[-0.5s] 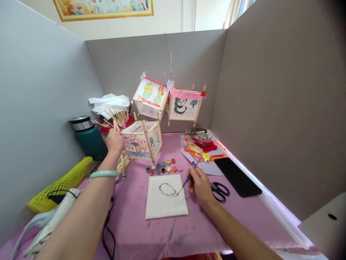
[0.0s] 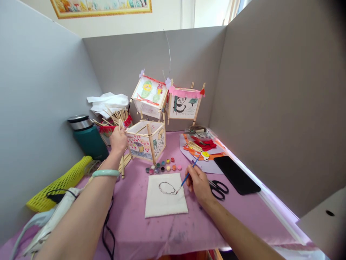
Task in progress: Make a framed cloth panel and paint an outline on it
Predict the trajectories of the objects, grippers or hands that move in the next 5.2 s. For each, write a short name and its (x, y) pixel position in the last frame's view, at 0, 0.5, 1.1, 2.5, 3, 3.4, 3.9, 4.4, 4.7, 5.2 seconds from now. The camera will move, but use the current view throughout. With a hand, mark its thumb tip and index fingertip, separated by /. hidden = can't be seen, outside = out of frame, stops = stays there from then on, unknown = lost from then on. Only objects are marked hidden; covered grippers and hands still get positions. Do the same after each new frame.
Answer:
short wooden stick: (119, 126) (122, 122) (131, 124) (127, 125) (123, 133) (124, 135) (124, 137) (143, 154) (134, 166) (139, 183)
left hand: (123, 129)/(124, 129) (127, 125)/(130, 125) (134, 127)/(138, 122) (131, 129)/(132, 124) (131, 138)/(134, 136) (132, 140)/(133, 139) (137, 142)/(138, 140) (150, 157)/(148, 159) (138, 171)/(139, 170) (137, 157)/(136, 152)

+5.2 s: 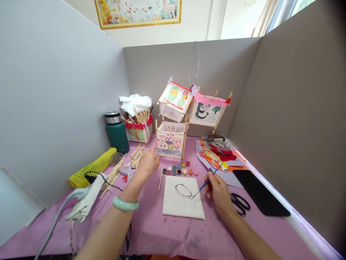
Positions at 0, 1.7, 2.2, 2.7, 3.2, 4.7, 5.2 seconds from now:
blue paintbrush: (207, 181) (207, 181) (207, 181) (205, 178) (200, 172) (195, 179) (194, 179)
left hand: (159, 155)/(157, 150) (160, 135)/(157, 136) (158, 136)/(153, 133) (175, 191)/(177, 186) (179, 206)/(181, 196) (184, 212)/(180, 197) (184, 212)/(179, 197)
right hand: (208, 172)/(206, 181) (208, 171)/(206, 181) (208, 171)/(206, 181) (207, 172)/(206, 177) (198, 171)/(196, 174) (189, 178)/(188, 186) (188, 179)/(187, 186)

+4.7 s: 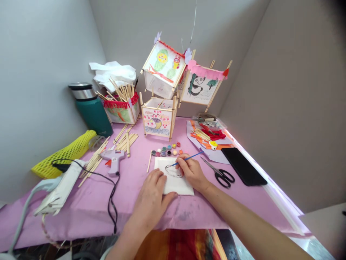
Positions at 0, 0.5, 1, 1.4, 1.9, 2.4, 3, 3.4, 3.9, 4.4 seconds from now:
blue paintbrush: (185, 160) (185, 159) (183, 161) (185, 161) (190, 159) (192, 158) (193, 158) (192, 157) (190, 157) (187, 160)
right hand: (179, 159)/(178, 166) (178, 160)/(177, 167) (179, 160)/(178, 167) (181, 160)/(181, 168) (183, 159)/(184, 167) (187, 157)/(190, 166) (188, 156)/(190, 165) (187, 156)/(187, 164) (185, 157)/(183, 164) (181, 160)/(179, 164)

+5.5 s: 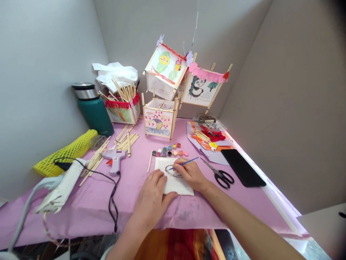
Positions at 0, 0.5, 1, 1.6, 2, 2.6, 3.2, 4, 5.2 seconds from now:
blue paintbrush: (183, 164) (187, 162) (191, 161) (189, 157) (191, 154) (189, 158) (189, 161) (179, 167) (140, 156)
left hand: (174, 191)/(169, 179) (173, 191)/(169, 179) (174, 191)/(170, 179) (174, 191)/(170, 179) (174, 191)/(170, 180) (174, 191)/(170, 179) (174, 192)/(169, 178) (188, 190)/(182, 185) (142, 167)/(142, 168)
right hand: (176, 165)/(174, 171) (182, 162)/(183, 173) (186, 161)/(189, 171) (187, 155)/(184, 158) (187, 154)/(186, 160) (184, 158)/(183, 162) (181, 162)/(178, 165) (177, 171)/(171, 162) (154, 162)/(154, 162)

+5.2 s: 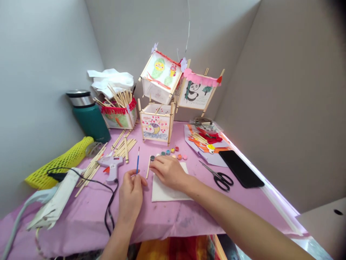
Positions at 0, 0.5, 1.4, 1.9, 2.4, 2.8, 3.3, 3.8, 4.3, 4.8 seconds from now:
blue paintbrush: (138, 162) (141, 163) (192, 154) (186, 166) (185, 168) stops
left hand: (140, 174)/(141, 175) (136, 177)/(139, 167) (154, 182)/(157, 177) (164, 189)/(165, 181) stops
right hand: (153, 167)/(152, 168) (204, 166)/(202, 165) (184, 156)/(180, 155) (180, 165)/(176, 172) (176, 168)/(174, 176) (175, 168)/(173, 175) (175, 169)/(174, 179) (175, 169)/(176, 182) (175, 169)/(175, 181) (176, 168)/(173, 177)

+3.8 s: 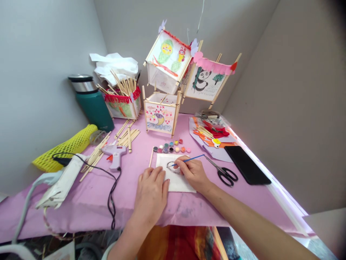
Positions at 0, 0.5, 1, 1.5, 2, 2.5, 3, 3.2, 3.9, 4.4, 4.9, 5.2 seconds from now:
blue paintbrush: (187, 160) (187, 160) (186, 160) (187, 159) (188, 158) (189, 158) (191, 156) (192, 156) (199, 151) (190, 150) (192, 155) (189, 157)
right hand: (178, 161)/(179, 174) (179, 161)/(178, 173) (179, 160)/(176, 169) (180, 159)/(177, 167) (182, 158)/(179, 166) (184, 158)/(182, 167) (186, 156)/(187, 167) (187, 156)/(189, 167) (191, 150)/(187, 150) (182, 149)/(179, 150) (184, 155)/(182, 161) (180, 159)/(178, 162)

